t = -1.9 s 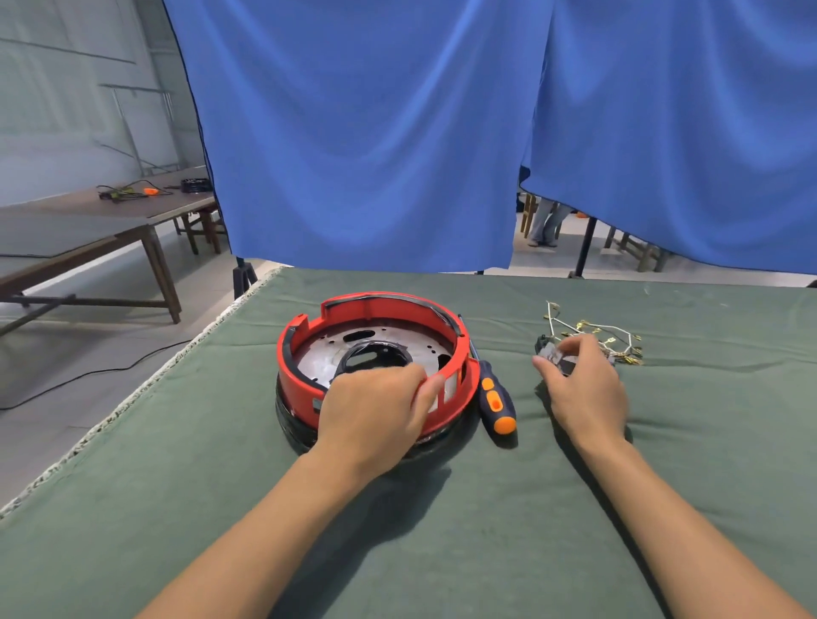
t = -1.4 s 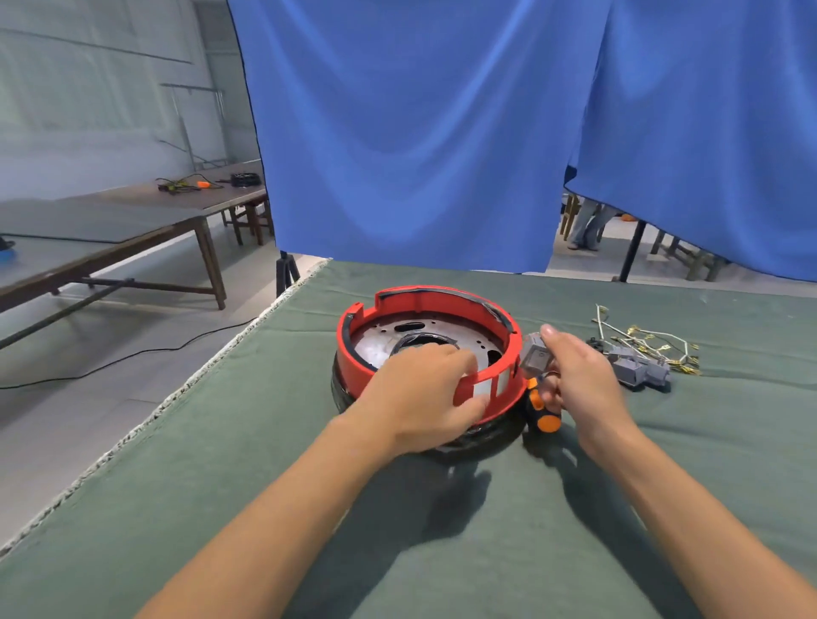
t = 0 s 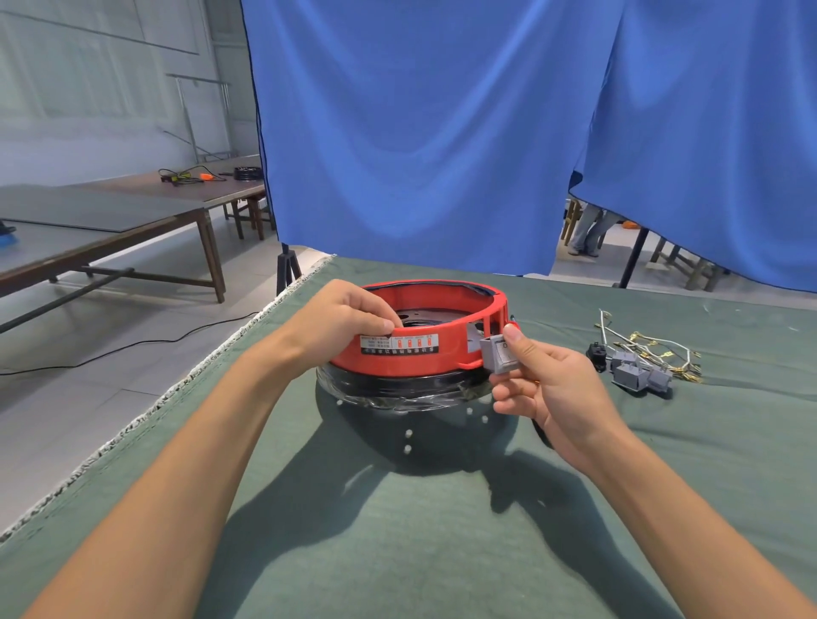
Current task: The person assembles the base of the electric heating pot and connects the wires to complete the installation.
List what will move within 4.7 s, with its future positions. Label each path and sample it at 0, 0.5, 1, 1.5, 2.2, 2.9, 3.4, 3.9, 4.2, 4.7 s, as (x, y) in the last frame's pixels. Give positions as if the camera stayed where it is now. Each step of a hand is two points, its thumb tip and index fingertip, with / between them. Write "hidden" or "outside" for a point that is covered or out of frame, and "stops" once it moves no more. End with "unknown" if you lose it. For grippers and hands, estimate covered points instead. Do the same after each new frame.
red and black pot base: (415, 345) (413, 345) (411, 350) (411, 353) (411, 354) (416, 355) (439, 363) (430, 353) (445, 353) (451, 354)
gray square switch: (499, 354) (494, 354) (485, 353) (485, 372) (487, 369) (478, 379) (477, 399) hidden hidden hidden
left hand: (384, 324)/(402, 335) (382, 319)/(397, 337) (435, 333)/(411, 358) (458, 370)/(439, 378) (460, 372)/(468, 365) (479, 380)/(472, 359) (485, 396)/(465, 374) (500, 368)/(486, 354) (528, 359)/(513, 355) (526, 364)/(510, 352)
right hand: (504, 330)/(484, 357) (498, 338)/(486, 365) (496, 348)/(495, 351) (498, 362)/(494, 375) (473, 376)/(487, 376) (471, 397)/(492, 350) (474, 399)/(481, 373) (518, 355)/(503, 351) (614, 380)/(623, 351) (623, 360)/(633, 350)

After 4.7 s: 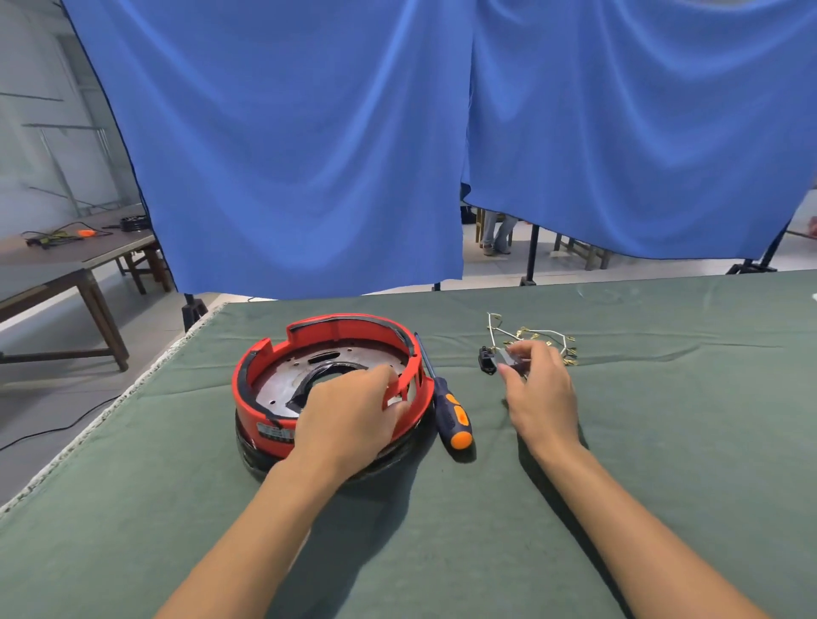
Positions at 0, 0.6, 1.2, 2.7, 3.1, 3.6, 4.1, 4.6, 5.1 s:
gray square switch: (506, 359) (395, 399) (380, 410) (381, 408) hidden hidden hidden (350, 416) (350, 416)
gray square switch: hidden (528, 377) (528, 377) (528, 377) (512, 365) (494, 351) (430, 366) (385, 394) (372, 406)
left hand: (407, 387)/(392, 378) (364, 420)/(361, 400) (372, 418)/(366, 399) (377, 399)/(382, 375) (409, 373)/(395, 371) (405, 371)/(398, 366) (393, 372)/(399, 377) (343, 371)/(370, 390) (345, 373)/(359, 385)
right hand: (501, 362)/(507, 350) (388, 406)/(389, 385) (378, 420)/(381, 400) (388, 415)/(376, 378) (496, 362)/(490, 350) (503, 347)/(502, 348) (436, 341)/(435, 362) (386, 394)/(389, 380) (368, 424)/(396, 408)

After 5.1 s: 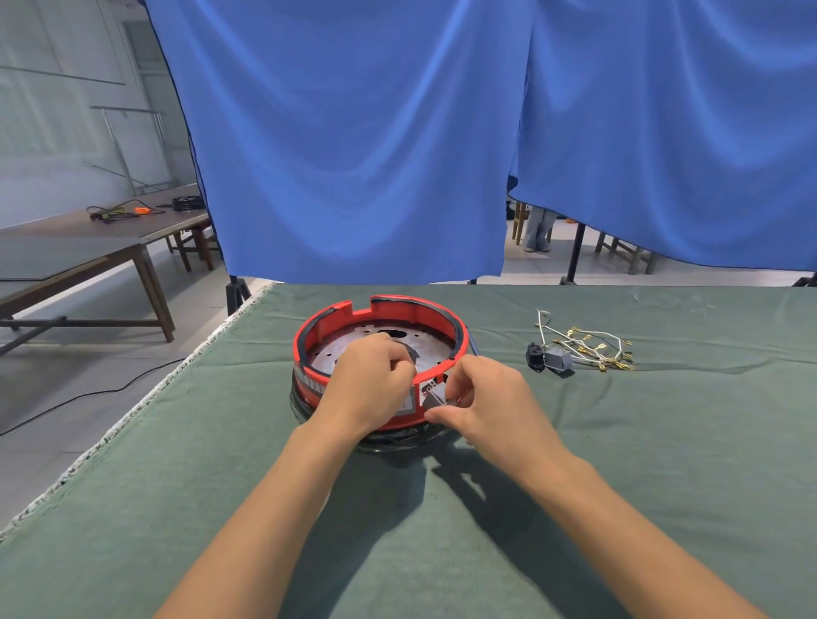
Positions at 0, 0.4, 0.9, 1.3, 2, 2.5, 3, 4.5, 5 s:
gray square switch: (558, 361) (558, 361) (558, 361) (558, 361) (558, 361) (558, 361) (553, 359) (435, 393) (436, 386)
left hand: (400, 359)/(412, 372) (398, 359)/(411, 370) (397, 371)/(410, 378) (396, 370)/(406, 378) (422, 389)/(409, 378) (428, 377)/(418, 368) (450, 363)/(439, 365) (430, 403)/(428, 377) (435, 385)/(444, 376)
right hand: (421, 411)/(453, 398) (426, 412)/(434, 385) (422, 404)/(441, 387) (442, 396)/(429, 383) (433, 398)/(429, 360) (431, 385)/(431, 366) (536, 363)/(534, 349) (427, 374)/(443, 381) (458, 389)/(437, 377)

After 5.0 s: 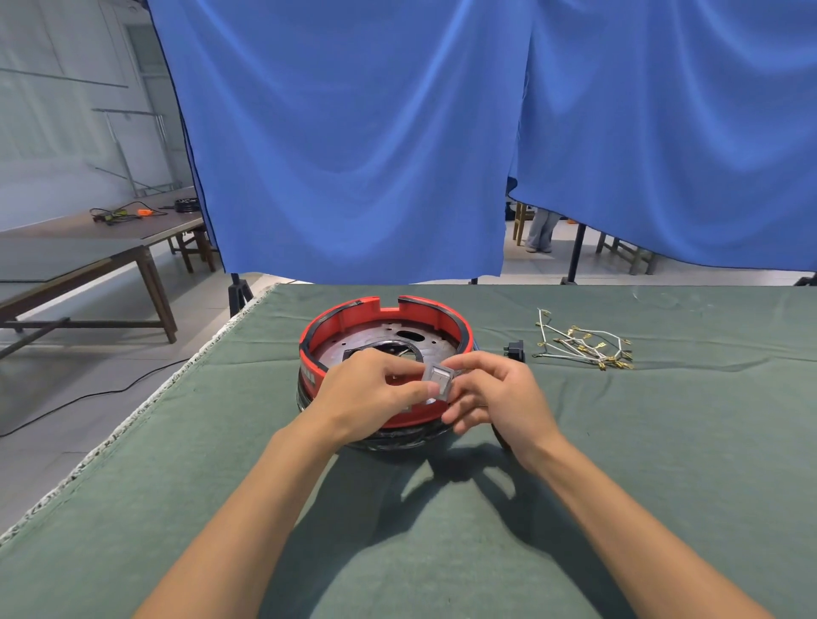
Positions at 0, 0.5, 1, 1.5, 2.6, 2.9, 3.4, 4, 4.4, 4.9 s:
gray square switch: (439, 382) (445, 390) (453, 367) (427, 378) (431, 389) (429, 399) (426, 402) (404, 380) stops
black power socket: (514, 351) (514, 351) (514, 351) (514, 351) (514, 351) (514, 351) (514, 351) (512, 345) (511, 343) (512, 312)
left hand: (438, 381)/(446, 373) (443, 385)/(437, 337) (453, 385)/(452, 348) (425, 391)/(438, 385) (436, 389)/(418, 373) (433, 382)/(416, 375) (434, 381)/(415, 379) (405, 351)/(391, 380) (410, 346)/(401, 366) (389, 350)/(363, 373)
right hand: (460, 386)/(440, 374) (438, 370)/(436, 373) (459, 340)/(453, 366) (431, 393)/(433, 376) (426, 401)/(454, 397) (447, 390)/(447, 362) (436, 384)/(431, 368) (499, 337)/(492, 341) (513, 356)/(514, 329) (509, 324)/(510, 319)

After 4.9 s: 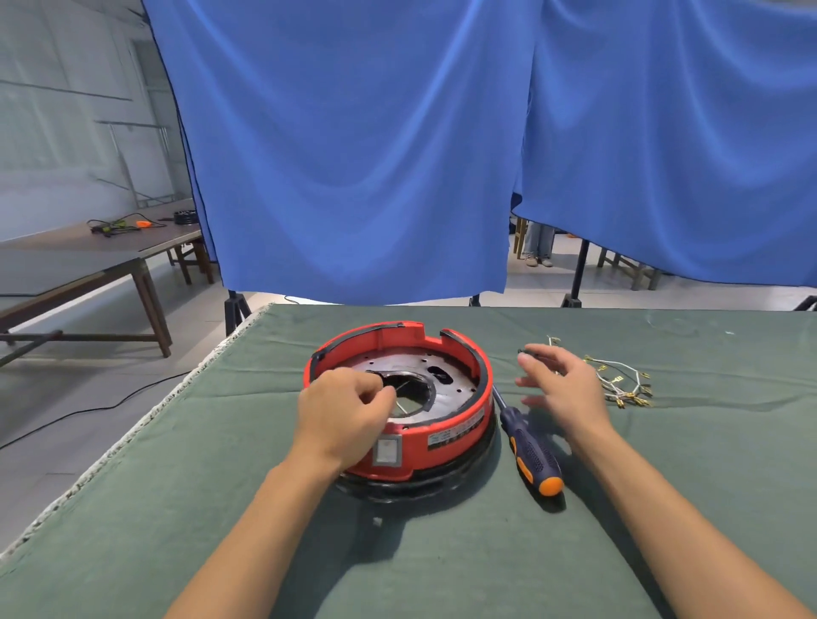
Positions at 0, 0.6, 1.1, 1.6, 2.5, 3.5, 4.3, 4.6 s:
red and black pot base: (400, 408) (375, 465) (376, 496) (406, 469) (388, 432) stops
black power socket: (527, 354) (460, 392) (465, 384) (457, 403) (480, 397) (446, 418) (448, 421) (446, 426)
left hand: (388, 391)/(359, 416) (307, 408)/(285, 386) (313, 393)/(319, 361) (339, 403)/(346, 371) (375, 387)/(374, 409) (446, 416)/(450, 405) (449, 442)/(422, 447) (451, 446)/(431, 420)
right hand: (519, 358)/(520, 351) (452, 366)/(442, 391) (452, 401)/(451, 373) (440, 411)/(446, 392) (470, 371)/(460, 398) (462, 412)/(447, 399) (462, 415)/(441, 402) (458, 413)/(439, 403)

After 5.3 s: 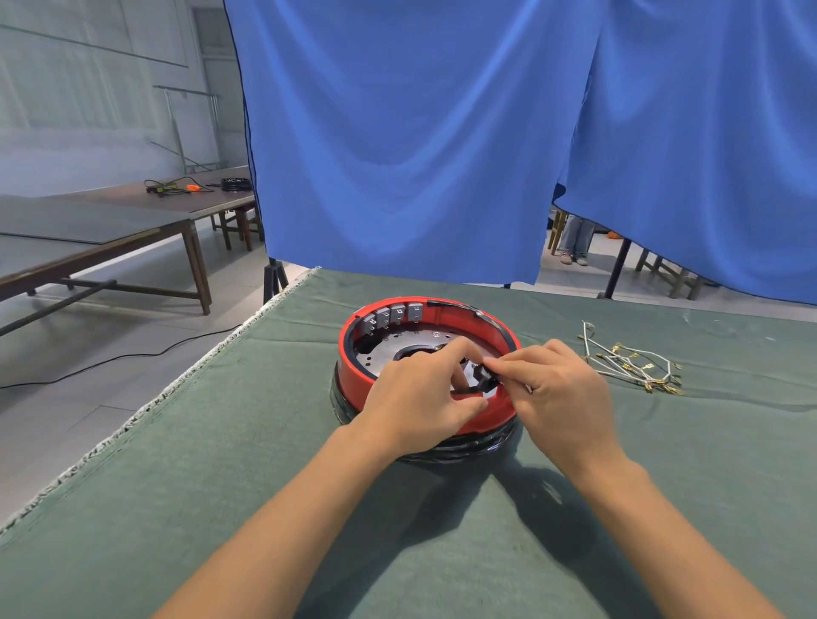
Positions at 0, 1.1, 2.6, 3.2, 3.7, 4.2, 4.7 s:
red and black pot base: (430, 376) (434, 380) (426, 373) (431, 358) (435, 356) (447, 382) (445, 384)
black power socket: (484, 378) (499, 388) (489, 394) (496, 363) (497, 363) (512, 394) (512, 394)
white wires with brass terminals: (632, 365) (632, 365) (632, 365) (632, 365) (597, 352) (550, 303) (468, 326)
left hand: (488, 395)/(481, 359) (489, 377)/(508, 363) (488, 403)/(485, 383) (496, 373)/(481, 375) (499, 365)/(487, 364) (493, 364)/(492, 384) (463, 323)/(480, 333)
right hand: (501, 377)/(486, 362) (535, 362)/(520, 363) (487, 375)/(503, 369) (597, 360)/(587, 344) (583, 363)/(576, 366) (547, 313)/(541, 312) (496, 337)/(488, 333)

